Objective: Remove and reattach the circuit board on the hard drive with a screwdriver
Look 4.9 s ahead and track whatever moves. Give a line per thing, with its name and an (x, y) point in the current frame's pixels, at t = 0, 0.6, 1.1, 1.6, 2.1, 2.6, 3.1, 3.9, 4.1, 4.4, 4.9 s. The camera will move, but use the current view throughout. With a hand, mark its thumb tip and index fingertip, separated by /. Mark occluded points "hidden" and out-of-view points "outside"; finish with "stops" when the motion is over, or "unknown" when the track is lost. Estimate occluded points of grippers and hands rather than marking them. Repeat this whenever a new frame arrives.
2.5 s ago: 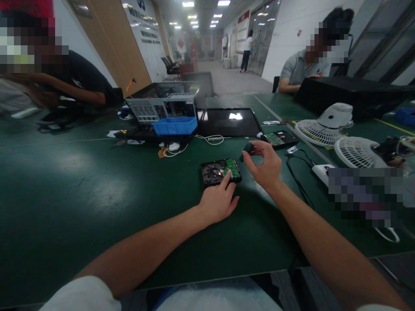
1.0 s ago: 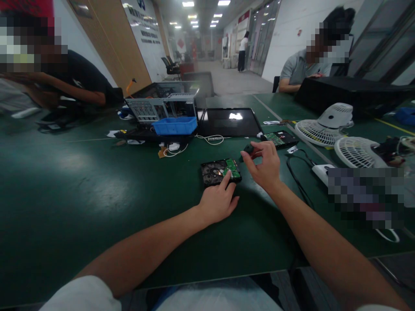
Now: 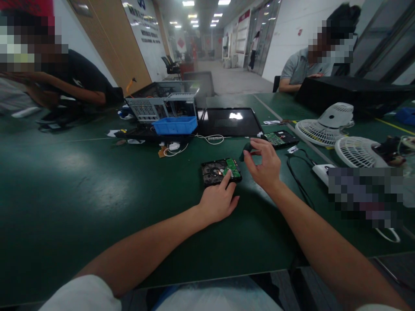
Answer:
screwdriver with dark green handle: (245, 152) (247, 153) (247, 154) (246, 153) (247, 153) (252, 153) (258, 149) (249, 163) stops
left hand: (237, 197)/(234, 185) (237, 197)/(234, 186) (237, 197)/(234, 185) (237, 196)/(234, 185) (238, 197)/(236, 185) (198, 156)/(199, 156) (189, 160)/(188, 161) (197, 156)/(199, 158) (216, 157)/(217, 159) (227, 156)/(227, 157) (230, 157)/(230, 159)
right hand: (246, 153)/(250, 144) (245, 154)/(251, 146) (247, 153)/(251, 146) (247, 154)/(251, 144) (246, 155)/(252, 143) (252, 153)/(260, 140) (255, 150)/(254, 137) (240, 163)/(237, 161) (237, 165)/(234, 162) stops

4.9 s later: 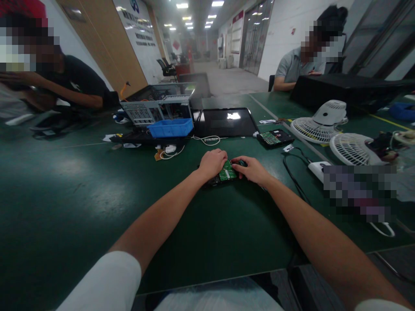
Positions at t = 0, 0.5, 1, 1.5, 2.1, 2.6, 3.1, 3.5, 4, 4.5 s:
black hard drive with green circuit board: (218, 173) (218, 173) (218, 172) (222, 174) (222, 170) (221, 170) (221, 170) (219, 164) stops
screwdriver with dark green handle: (242, 164) (242, 163) (250, 169) (251, 167) (248, 161) (248, 160) (249, 159) (249, 152) (244, 153) (243, 153)
left hand: (226, 158)/(226, 159) (227, 158)/(226, 160) (235, 183)/(226, 156) (227, 193)/(238, 161) (232, 197)/(236, 179) (229, 188)/(230, 185) (228, 185)/(229, 178) (220, 179)/(225, 173) stops
right hand: (232, 165)/(231, 162) (233, 165)/(231, 162) (237, 160)/(237, 158) (250, 155)/(244, 149) (247, 155)/(249, 147) (246, 153)/(250, 146) (249, 149)/(252, 148) (251, 144)/(257, 139) (242, 149)/(248, 142) (238, 154)/(244, 140)

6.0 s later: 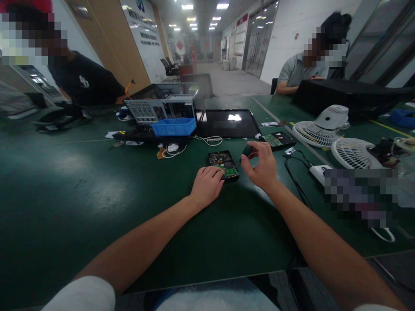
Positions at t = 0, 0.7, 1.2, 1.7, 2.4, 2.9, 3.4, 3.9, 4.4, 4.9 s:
left hand: (223, 180)/(226, 173) (221, 179)/(223, 171) (222, 179)/(222, 170) (224, 179)/(217, 167) (223, 180)/(219, 170) stops

